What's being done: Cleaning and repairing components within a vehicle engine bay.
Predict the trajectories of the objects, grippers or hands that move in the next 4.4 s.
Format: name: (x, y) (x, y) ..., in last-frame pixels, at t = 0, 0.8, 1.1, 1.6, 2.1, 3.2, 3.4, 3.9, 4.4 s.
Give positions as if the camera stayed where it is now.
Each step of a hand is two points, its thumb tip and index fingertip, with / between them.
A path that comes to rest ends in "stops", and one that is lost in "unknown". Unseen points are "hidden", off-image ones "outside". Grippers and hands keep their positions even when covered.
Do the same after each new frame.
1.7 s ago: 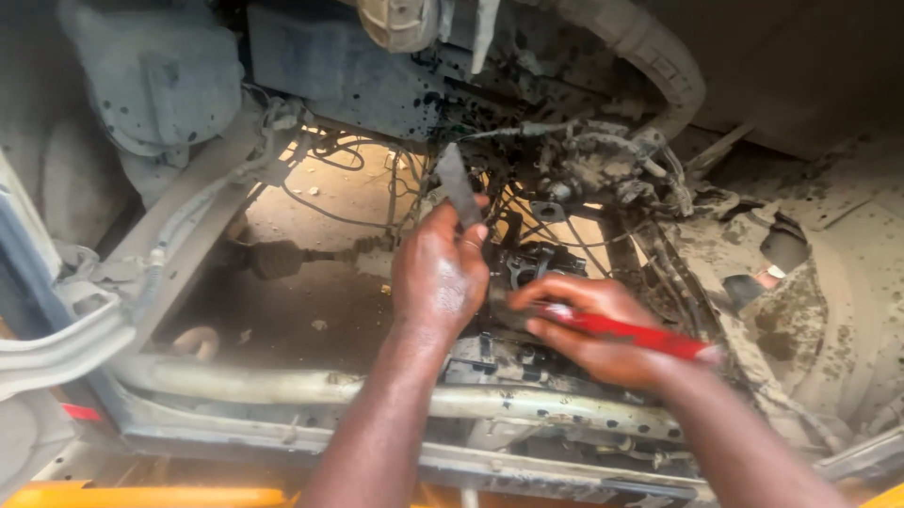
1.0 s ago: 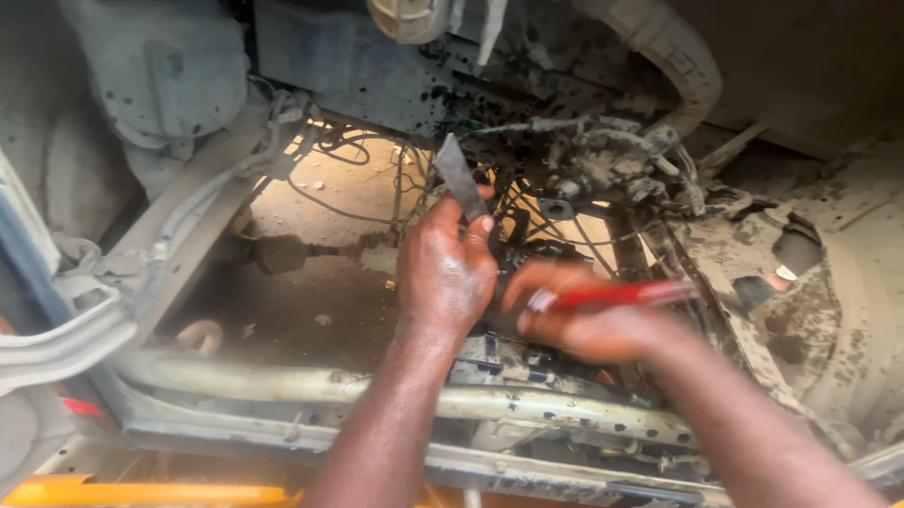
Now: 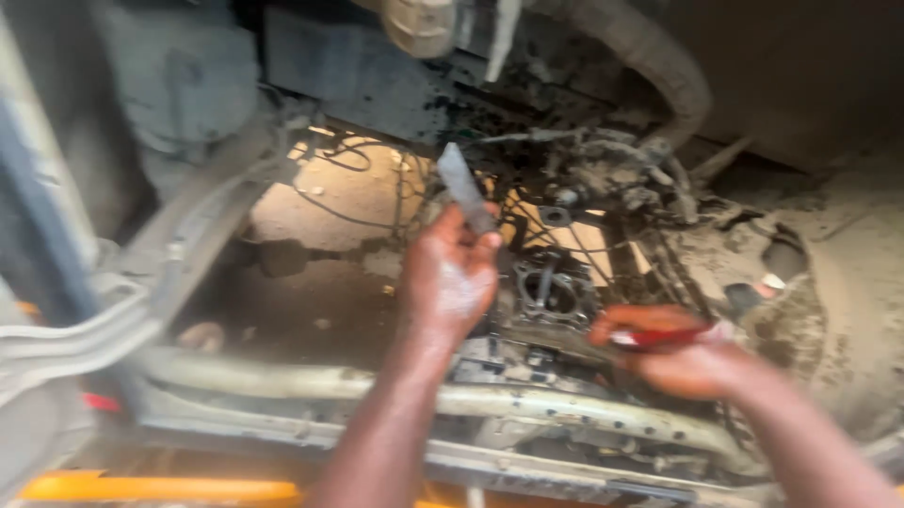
red-handled paintbrush: (643, 340) (517, 391) stops
flat metal scraper blade: (470, 200) (551, 232) (575, 243) (544, 216) (650, 357) (637, 289) (633, 279) (634, 285) (636, 298)
left hand: (486, 239)/(483, 211) (562, 263)/(566, 241) (591, 276)/(583, 244) (564, 245)/(544, 218) (630, 343)/(643, 329) (462, 268)/(470, 255) stops
right hand: (594, 350)/(576, 346) (582, 304)/(576, 276) (619, 322)/(595, 299) (631, 358)/(635, 376) (662, 341)/(632, 314) (586, 335)/(563, 317) (598, 330)/(552, 310) (588, 323)/(563, 310) (582, 318)/(560, 314)

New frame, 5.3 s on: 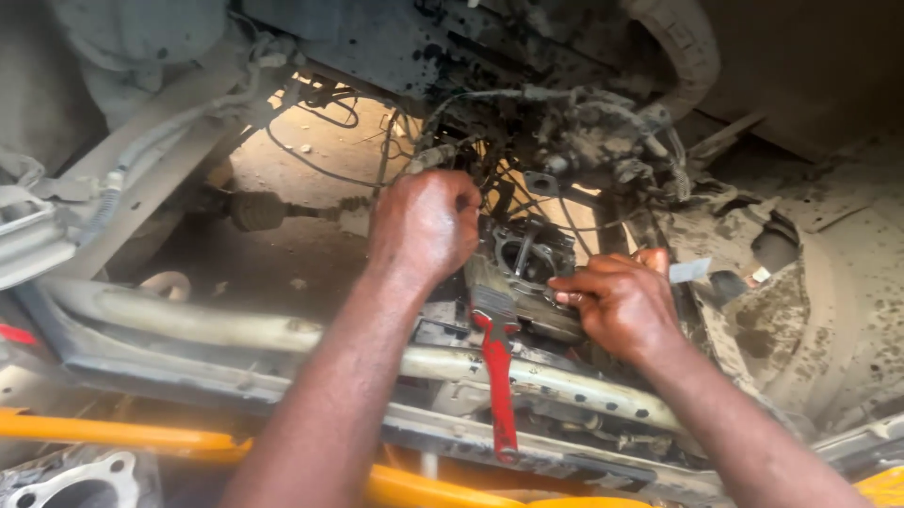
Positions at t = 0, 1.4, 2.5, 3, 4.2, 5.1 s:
flat metal scraper blade: (636, 281) (637, 287) (640, 283) (648, 274) (648, 284) (618, 340)
left hand: (466, 212)/(476, 203) (457, 202)/(470, 190) (457, 200)/(465, 189) (460, 206)/(469, 196) (445, 202)/(459, 191) (450, 213)/(462, 200)
right hand: (580, 293)/(561, 289) (572, 292)/(564, 289) (573, 291)/(564, 293) (581, 286)/(567, 294) (567, 298)/(558, 286) (567, 346)/(569, 331)

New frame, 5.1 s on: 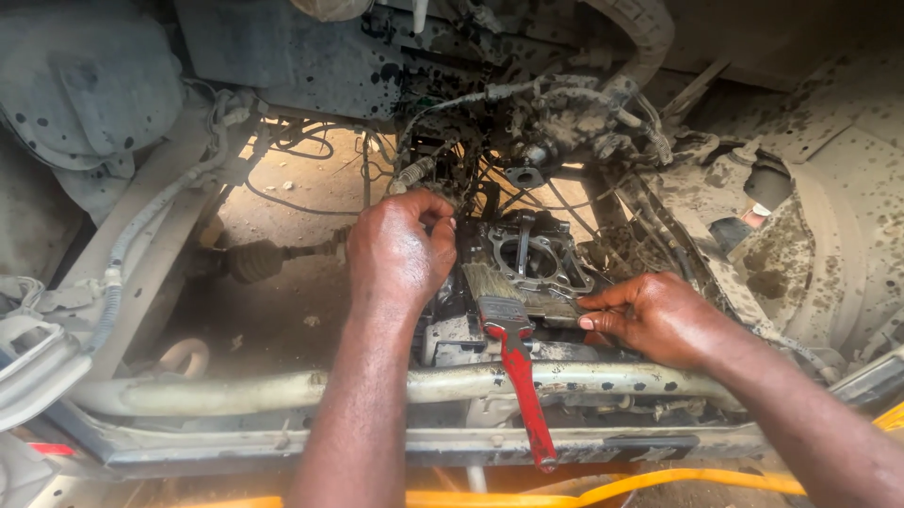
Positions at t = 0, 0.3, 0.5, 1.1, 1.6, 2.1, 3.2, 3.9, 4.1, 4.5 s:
flat metal scraper blade: (629, 313) (624, 314) (623, 314) (622, 307) (618, 306) (616, 303) (615, 307) (609, 304) (644, 319) (636, 319)
right hand: (581, 330)/(580, 314) (587, 328)/(591, 312) (583, 331)/(587, 316) (582, 324)/(580, 318) (575, 325)/(575, 313) (576, 320)/(576, 316) (589, 320)/(577, 309) (568, 317)/(570, 312) (574, 316)/(573, 307) (571, 305)/(573, 302)

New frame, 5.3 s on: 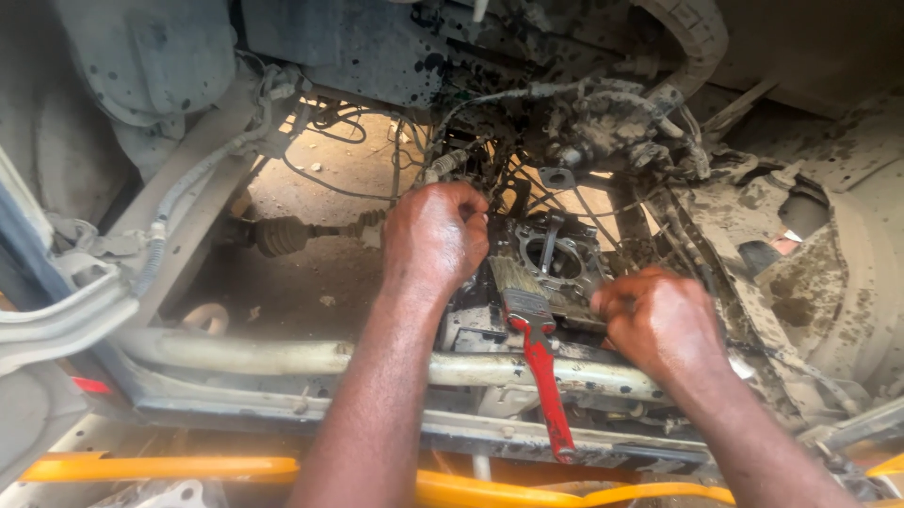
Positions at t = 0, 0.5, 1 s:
flat metal scraper blade: (664, 332) (647, 297) (667, 238)
right hand: (604, 305)/(601, 303) (610, 297)/(606, 281) (620, 252)/(588, 264)

